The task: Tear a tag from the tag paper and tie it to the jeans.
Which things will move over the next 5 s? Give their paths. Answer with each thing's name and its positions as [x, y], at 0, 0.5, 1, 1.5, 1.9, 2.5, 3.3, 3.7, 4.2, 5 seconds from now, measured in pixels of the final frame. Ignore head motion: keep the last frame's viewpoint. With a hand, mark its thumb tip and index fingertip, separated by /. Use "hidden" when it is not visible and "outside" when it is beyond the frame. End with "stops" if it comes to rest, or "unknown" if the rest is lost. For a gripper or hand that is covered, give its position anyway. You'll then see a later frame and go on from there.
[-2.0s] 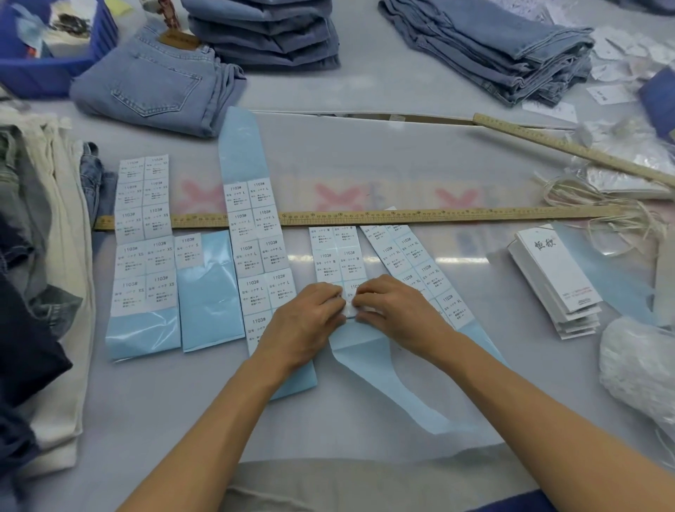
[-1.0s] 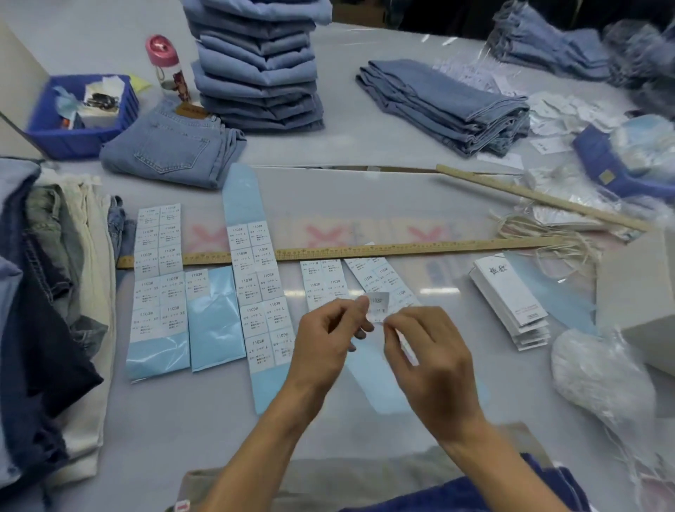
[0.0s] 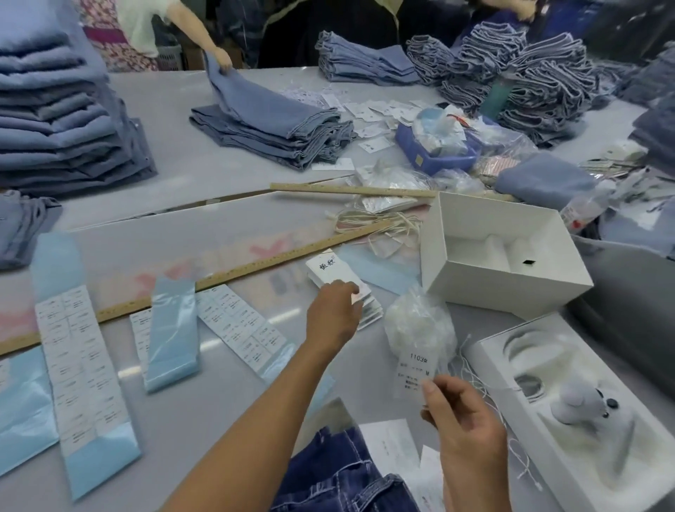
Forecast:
small white size sticker: [416, 376] [418, 353] [416, 354] [445, 450] outside outside outside outside outside outside
white brand hang tag: [337, 276] [334, 268] [334, 259] outside outside outside outside [349, 508] [348, 511] outside
thin white tag string: hidden hidden hidden hidden hidden hidden hidden [506, 431] [485, 401] outside
left hand: [359, 299]/[357, 290] [352, 281]/[344, 286] [334, 257]/[337, 257] outside outside outside outside [351, 463]/[357, 449] [350, 456]/[356, 441] outside
right hand: [422, 386]/[427, 379] [423, 361]/[427, 356] [422, 362]/[424, 360] [458, 474]/[458, 477] outside outside outside [502, 455]/[492, 450] [485, 408]/[482, 409] outside

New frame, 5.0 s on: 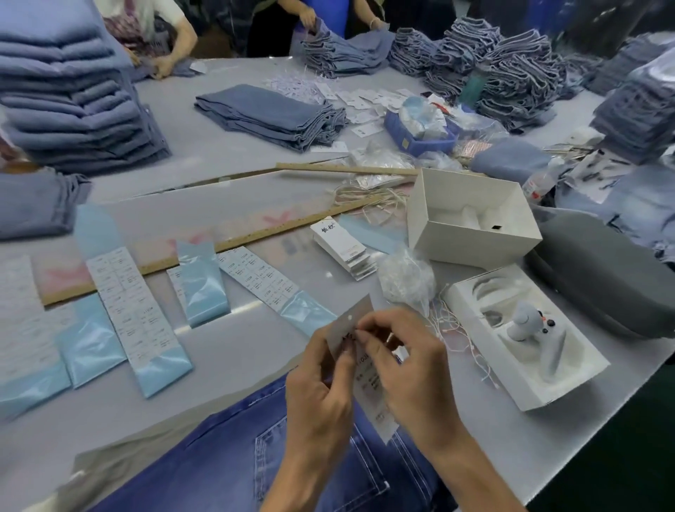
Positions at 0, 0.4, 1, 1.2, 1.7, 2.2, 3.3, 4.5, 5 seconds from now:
small white size sticker: [368, 378] [362, 404] [356, 420] [355, 424] [350, 436] hidden hidden hidden hidden
white brand hang tag: [365, 369] [347, 413] [354, 477] [345, 435] [350, 452] hidden hidden hidden hidden
thin white tag string: [353, 334] [345, 337] [334, 380] [331, 381] [346, 364] [457, 319] [385, 365] [367, 363] [372, 362]
left hand: [349, 345]/[357, 324] [329, 356]/[351, 329] [330, 389]/[339, 382] [328, 383]/[335, 389] [321, 372]/[338, 377] [448, 311]/[454, 305] [378, 357]/[378, 360] [365, 362]/[370, 359] [368, 364]/[372, 359]
right hand: [358, 336]/[358, 330] [351, 340]/[353, 335] [339, 389]/[336, 381] [336, 391]/[331, 383] [358, 378]/[361, 368] [455, 322]/[460, 309] [390, 368]/[393, 378] [370, 358]/[368, 362] [373, 366]/[371, 367]

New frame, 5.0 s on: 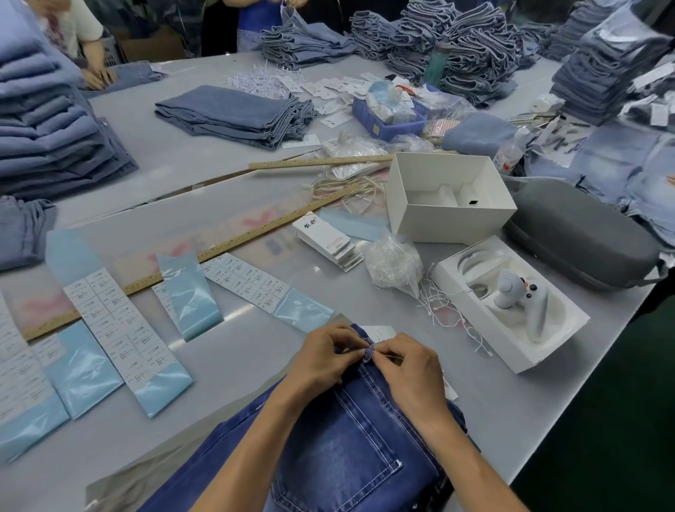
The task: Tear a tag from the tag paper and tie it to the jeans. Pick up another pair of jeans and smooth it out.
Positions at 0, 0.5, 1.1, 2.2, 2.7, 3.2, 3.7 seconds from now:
thin white tag string: [370, 349] [337, 314] [383, 317] [387, 319] hidden hidden hidden
left hand: [366, 352]/[370, 346] [309, 301]/[310, 302] [373, 310]/[375, 307] [390, 319]/[369, 307] [227, 359]/[243, 368] outside outside
right hand: [372, 353]/[370, 354] [409, 341]/[403, 318] [390, 319]/[390, 317] [394, 320]/[385, 317] [311, 332]/[309, 318] [9, 489]/outside [164, 435]/[142, 434]

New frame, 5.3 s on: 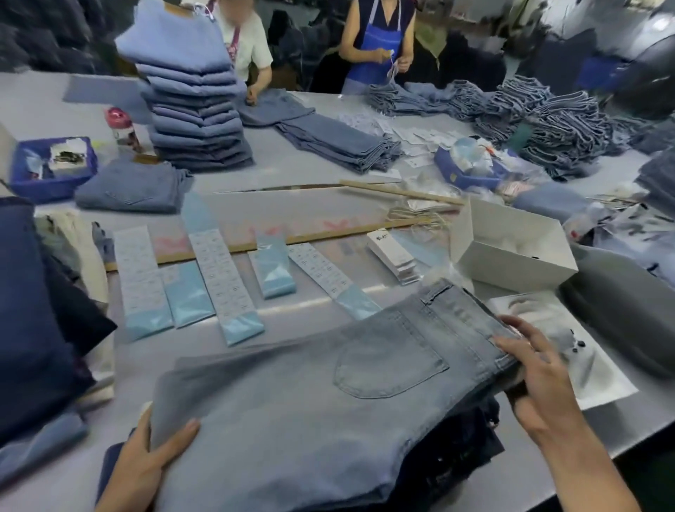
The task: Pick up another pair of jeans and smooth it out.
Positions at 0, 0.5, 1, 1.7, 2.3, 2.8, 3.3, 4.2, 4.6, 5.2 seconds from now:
light-wash folded jeans: [327, 406] [338, 414] [355, 414] [348, 393] [343, 397] [338, 406] [328, 382] [328, 382] [328, 382] hidden
left hand: [207, 431]/[180, 404] [354, 355]/[341, 318] [409, 335]/[419, 337] [422, 336]/[432, 334] [421, 351]/[434, 345] [425, 348]/[433, 341] [432, 339]/[428, 318] unknown
right hand: [498, 341]/[499, 316] [447, 396]/[454, 368] [448, 413]/[446, 408] [436, 372]/[441, 357] [440, 373]/[441, 369] [451, 396]/[455, 388] [473, 382]/[476, 361] unknown

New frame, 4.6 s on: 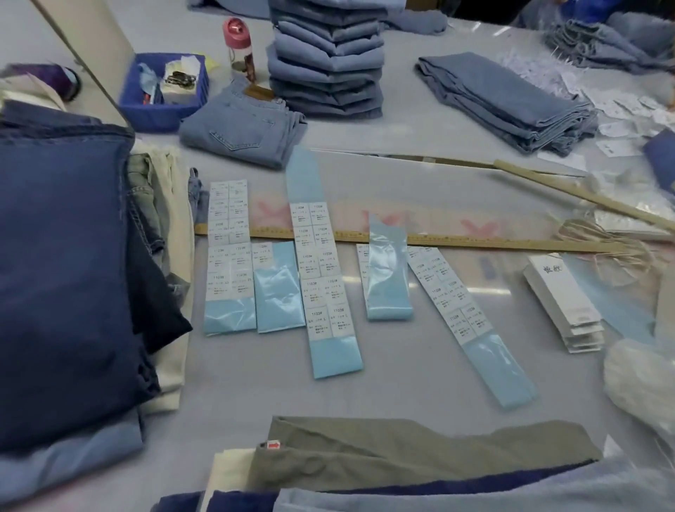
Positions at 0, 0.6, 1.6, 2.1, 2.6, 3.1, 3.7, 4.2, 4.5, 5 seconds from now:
small white size sticker: [242, 286] [242, 286] [242, 286] [242, 286] [242, 286] [237, 287] [238, 287] [266, 235] [366, 266] [508, 369]

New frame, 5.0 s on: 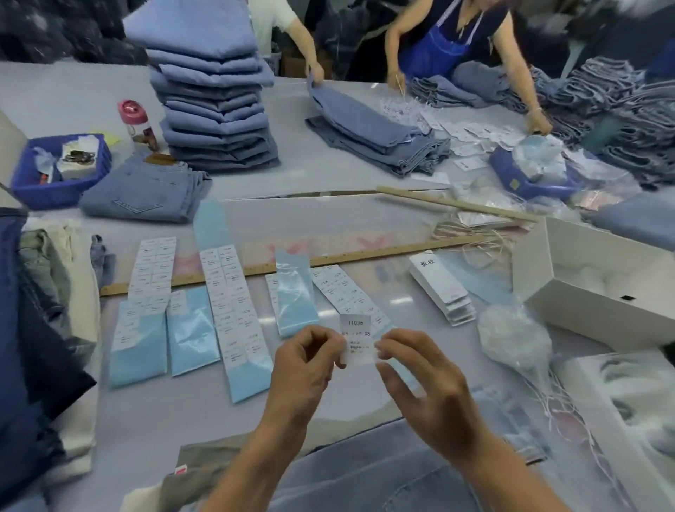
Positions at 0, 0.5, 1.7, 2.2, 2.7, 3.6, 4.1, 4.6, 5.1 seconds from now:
small white size sticker: [356, 339] [452, 346] [490, 360] [509, 360] [514, 356] [545, 368] [516, 438] [517, 455] [474, 485]
white brand hang tag: [438, 277] [438, 277] [450, 248] [468, 268] [460, 332] [500, 391] [505, 413] [509, 431] [461, 466]
left hand: [341, 335]/[344, 347] [412, 332]/[411, 335] [444, 248]/[439, 254] [480, 255]/[473, 259] [464, 362]/[457, 362] [502, 400]/[484, 376] [494, 403]/[505, 406] [503, 438]/[513, 433] [463, 432]/[468, 417]
right hand: [384, 357]/[381, 345] [464, 354]/[467, 360] [493, 373]/[498, 375] [510, 374]/[517, 368] [525, 369]/[521, 368] [552, 382]/[549, 377] [527, 443]/[531, 454] [522, 455]/[539, 473] [491, 505]/[493, 484]

